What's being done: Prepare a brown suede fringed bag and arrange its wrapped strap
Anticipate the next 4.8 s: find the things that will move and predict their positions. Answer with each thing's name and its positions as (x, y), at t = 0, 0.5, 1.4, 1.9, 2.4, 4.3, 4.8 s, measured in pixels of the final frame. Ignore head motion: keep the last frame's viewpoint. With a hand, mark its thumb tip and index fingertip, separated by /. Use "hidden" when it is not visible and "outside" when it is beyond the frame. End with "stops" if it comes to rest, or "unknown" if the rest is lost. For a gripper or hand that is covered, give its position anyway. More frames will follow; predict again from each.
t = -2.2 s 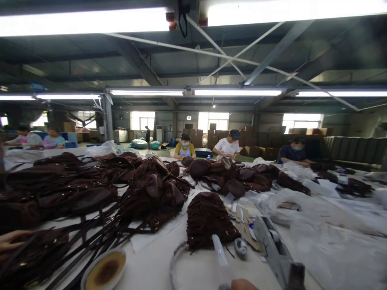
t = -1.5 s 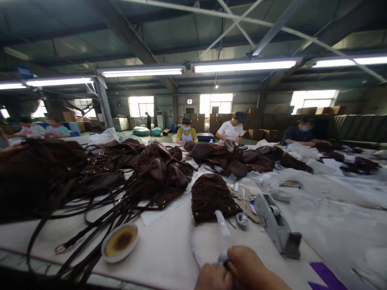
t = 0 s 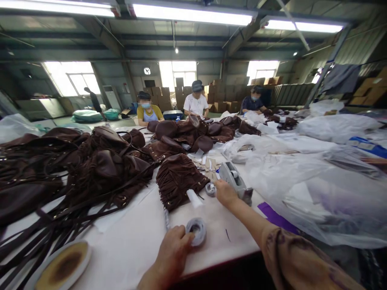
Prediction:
brown suede fringed bag with wrapped strap: (180, 180) (178, 180) (178, 188) (181, 191) (183, 191) (182, 194) (183, 194)
cardboard strip: hidden (213, 178) (205, 235) (205, 238) (192, 220) (200, 231) (201, 231)
left hand: (187, 242)/(193, 241) (186, 242)/(192, 240) (175, 227)/(178, 230) (186, 234)/(188, 238) (205, 242)/(202, 235) unknown
right hand: (218, 188)/(214, 188) (213, 189)/(216, 189) (216, 240)/(218, 247) (211, 241)/(215, 251) (204, 235)/(208, 239) (231, 259)/(221, 249) unknown

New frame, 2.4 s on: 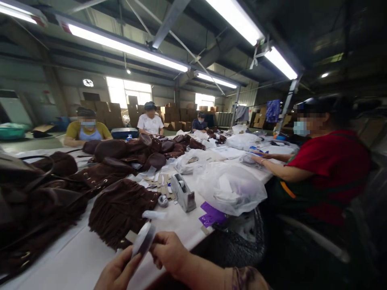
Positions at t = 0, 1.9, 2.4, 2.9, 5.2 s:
brown suede fringed bag with wrapped strap: (124, 210) (121, 213) (122, 213) (123, 214) (117, 222)
cardboard strip: (133, 238) (140, 244) (141, 244) (143, 245) (154, 263)
right hand: (145, 248)/(150, 251) (167, 257)/(160, 253) unknown

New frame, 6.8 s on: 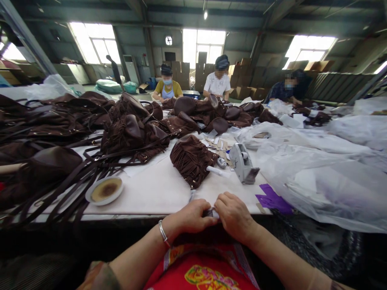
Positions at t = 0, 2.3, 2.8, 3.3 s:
left hand: (217, 222)/(212, 220) (218, 201)/(213, 208) (214, 198)/(215, 202) (209, 200)/(212, 201)
right hand: (217, 208)/(218, 213) (255, 171)/(253, 174) (226, 196)/(226, 205) (212, 196)/(215, 207)

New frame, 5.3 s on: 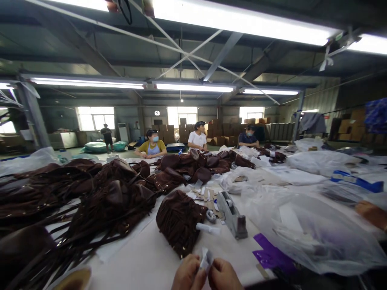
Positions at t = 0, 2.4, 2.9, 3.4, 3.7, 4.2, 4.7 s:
brown suede fringed bag with wrapped strap: hidden (223, 162) (226, 144) (195, 179) (189, 220) (184, 222) (185, 229)
left hand: (205, 268)/(207, 273) (222, 159)/(222, 161) (215, 136)/(215, 136) (193, 175)/(193, 176) (201, 260)/(203, 258) outside outside

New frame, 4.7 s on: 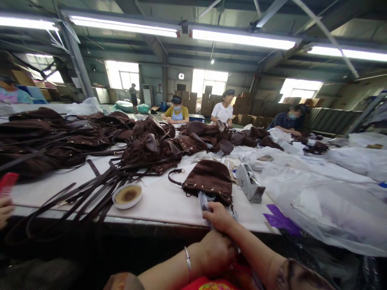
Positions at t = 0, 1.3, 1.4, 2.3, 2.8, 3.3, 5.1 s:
brown suede fringed bag with wrapped strap: (210, 180) (209, 155) (209, 158) (213, 160) (212, 160) (212, 160) (210, 162)
left hand: (239, 266)/(239, 260) (171, 176)/(170, 180) (173, 184)/(172, 189) (183, 182)/(183, 182) (171, 179)/(164, 184) (162, 182)/(157, 183) (211, 213)/(210, 212)
right hand: (206, 213)/(206, 216) (207, 177)/(205, 175) (206, 182)/(203, 183) (233, 211)/(232, 216) (232, 222)/(230, 225) (237, 196)/(234, 194) (229, 184)/(228, 183)

